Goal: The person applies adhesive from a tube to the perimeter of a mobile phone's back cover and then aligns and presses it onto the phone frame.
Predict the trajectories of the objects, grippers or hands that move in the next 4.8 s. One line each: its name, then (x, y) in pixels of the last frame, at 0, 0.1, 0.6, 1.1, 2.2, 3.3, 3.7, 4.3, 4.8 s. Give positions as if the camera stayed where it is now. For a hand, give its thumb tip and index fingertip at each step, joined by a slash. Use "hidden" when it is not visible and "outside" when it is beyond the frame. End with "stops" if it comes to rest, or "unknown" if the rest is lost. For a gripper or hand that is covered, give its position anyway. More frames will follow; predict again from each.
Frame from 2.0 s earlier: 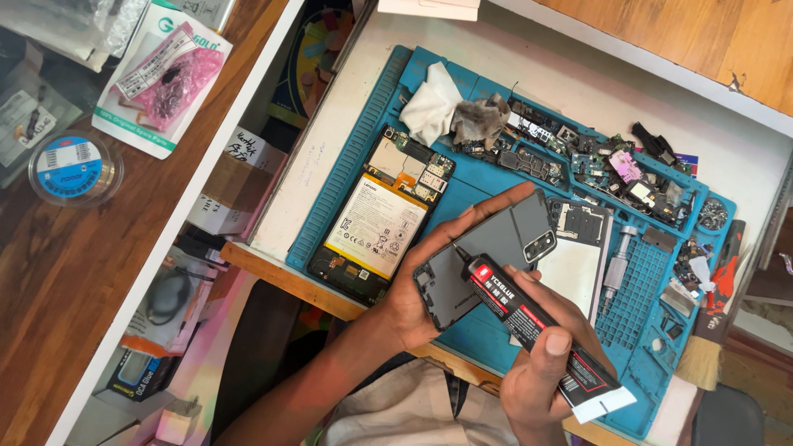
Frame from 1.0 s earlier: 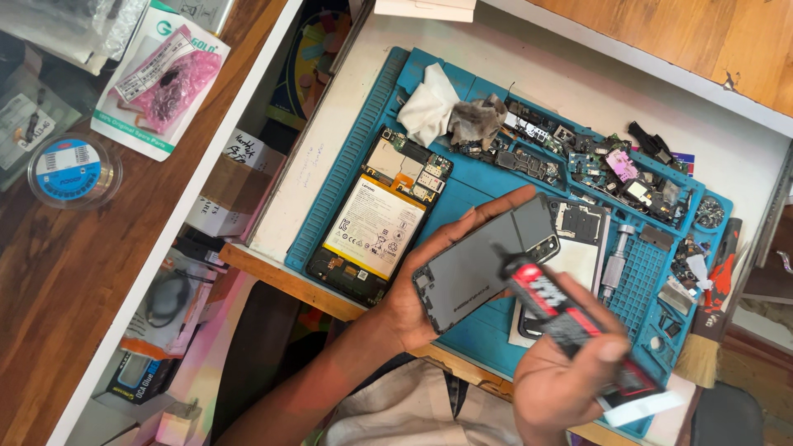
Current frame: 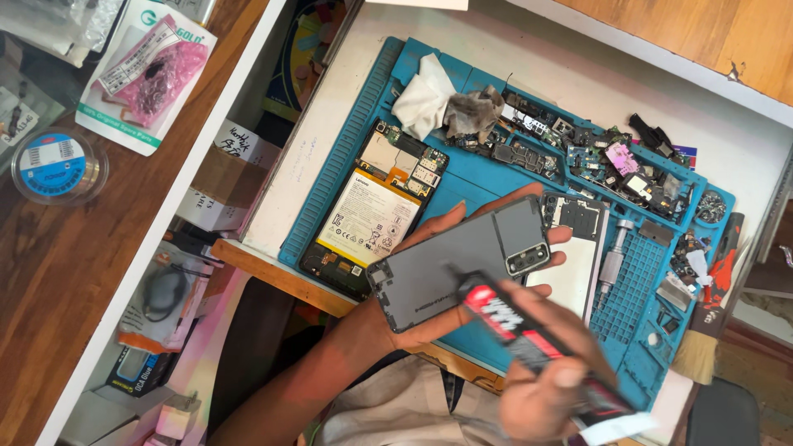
gray phone back cover: (458, 263) (456, 261) (432, 260) (442, 267) (445, 272) stops
black and red adhesive tube: (549, 354) (515, 353) (534, 323) (546, 325) (519, 332) (524, 333) (534, 328) stops
left hand: (453, 196)/(539, 188) (457, 199)/(529, 189) (434, 195)/(500, 179) (450, 199)/(517, 190) (457, 208)/(525, 200) stops
right hand: (585, 368)/(535, 307) (533, 365)/(497, 307) (560, 344)/(522, 263) (562, 331)/(528, 271) (524, 332)/(503, 277) (533, 330)/(513, 278) (544, 324)/(523, 275) stops

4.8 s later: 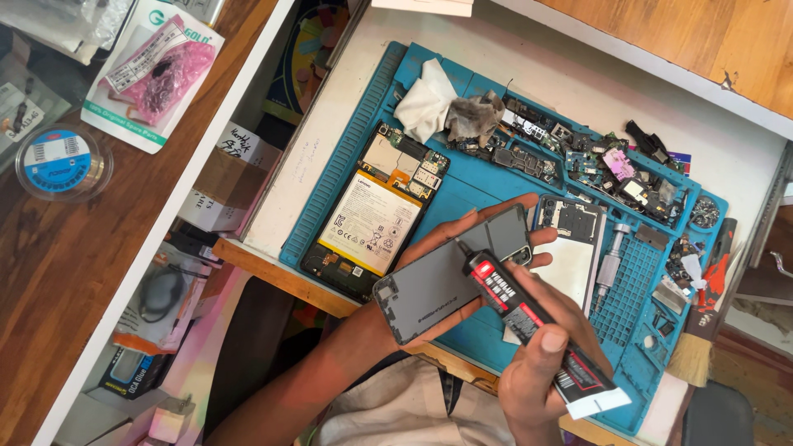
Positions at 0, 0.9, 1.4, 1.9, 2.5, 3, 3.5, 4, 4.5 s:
black and red adhesive tube: (545, 331) (558, 325) (553, 327) (562, 323) (569, 321) (571, 317) (565, 322) (599, 323) (582, 320)
right hand: (554, 325)/(530, 277) (567, 321)/(542, 275) (559, 321)/(540, 277) (572, 315)/(548, 271) (580, 314)/(556, 270) (582, 313)/(559, 266) (575, 315)/(552, 275) (619, 322)/(583, 276) (591, 315)/(565, 274)

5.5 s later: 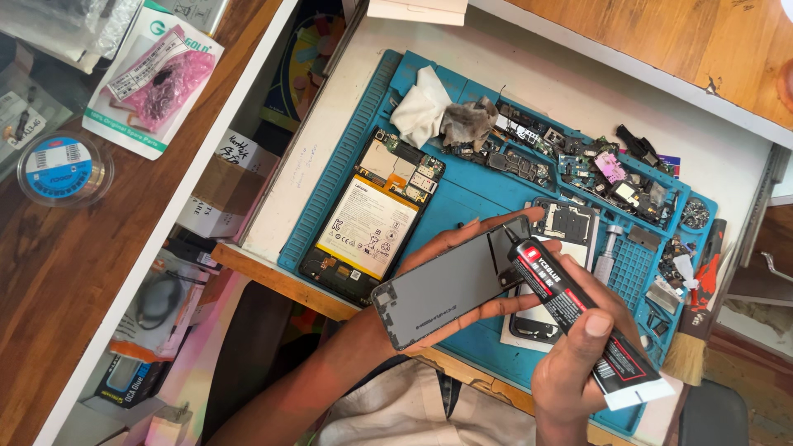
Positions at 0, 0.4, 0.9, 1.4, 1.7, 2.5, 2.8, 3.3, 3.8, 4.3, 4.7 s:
black and red adhesive tube: (587, 321) (580, 324) (593, 320) (589, 321) (587, 322) (600, 317) (602, 317) (601, 317) (601, 318) stops
right hand: (598, 314)/(570, 274) (591, 315)/(569, 274) (602, 313)/(575, 273) (601, 311)/(578, 274) (597, 311)/(576, 274) (611, 308)/(582, 269) (615, 310)/(584, 271) (614, 307)/(582, 270) (614, 308)/(584, 269) (613, 308)/(585, 272) (617, 310)/(586, 276)

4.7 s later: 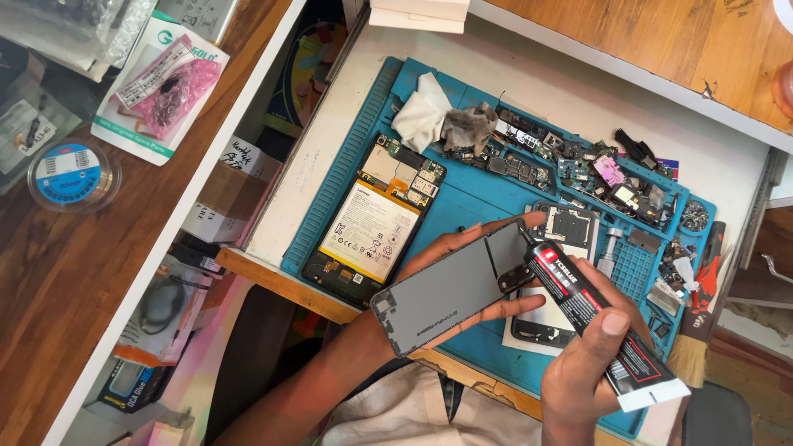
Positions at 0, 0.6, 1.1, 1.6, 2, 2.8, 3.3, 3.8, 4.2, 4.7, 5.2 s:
black and red adhesive tube: (603, 322) (602, 322) (603, 321) (608, 324) (606, 322) (610, 326) (608, 324) (607, 323) (619, 333) (582, 341) (574, 336)
right hand: (614, 310)/(584, 277) (616, 311)/(585, 275) (620, 313)/(585, 274) (621, 315)/(587, 278) (620, 315)/(588, 275) (627, 322)/(591, 280) (626, 322)/(590, 279) (624, 322)/(590, 276) (641, 333)/(605, 289) (603, 345)/(565, 297) (590, 339)/(558, 294)

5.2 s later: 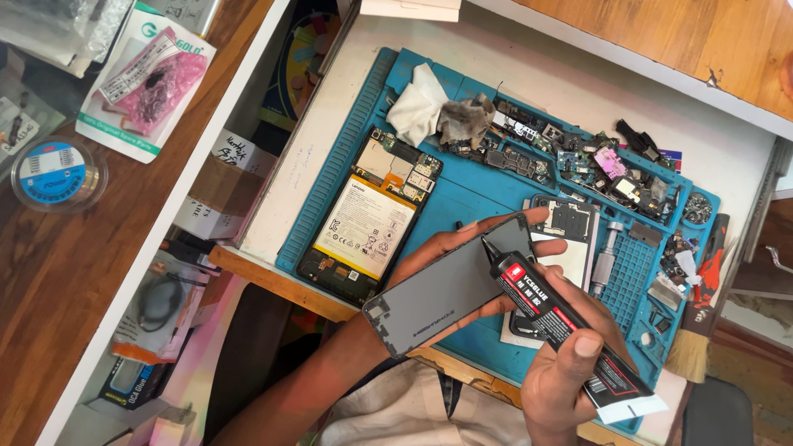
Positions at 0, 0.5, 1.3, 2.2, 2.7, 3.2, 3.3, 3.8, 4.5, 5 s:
gray phone back cover: (449, 285) (448, 285) (442, 275) stops
black and red adhesive tube: (574, 333) (591, 337) (610, 327) (516, 337) (532, 332) (523, 336) (532, 333) (530, 333) (498, 345) (506, 344)
left hand: (469, 220)/(538, 213) (467, 221)/(541, 211) (361, 190)/(448, 171) (362, 207)/(461, 180) (365, 210)/(461, 183) (364, 209)/(462, 182) (366, 209)/(463, 182) (366, 212)/(458, 182) stops
right hand: (590, 336)/(558, 290) (615, 340)/(573, 293) (653, 339)/(599, 288) (516, 334)/(501, 283) (538, 327)/(519, 279) (527, 331)/(506, 283) (539, 327)/(517, 280) (538, 328)/(520, 280) (500, 347)/(482, 296) (509, 346)/(490, 292)

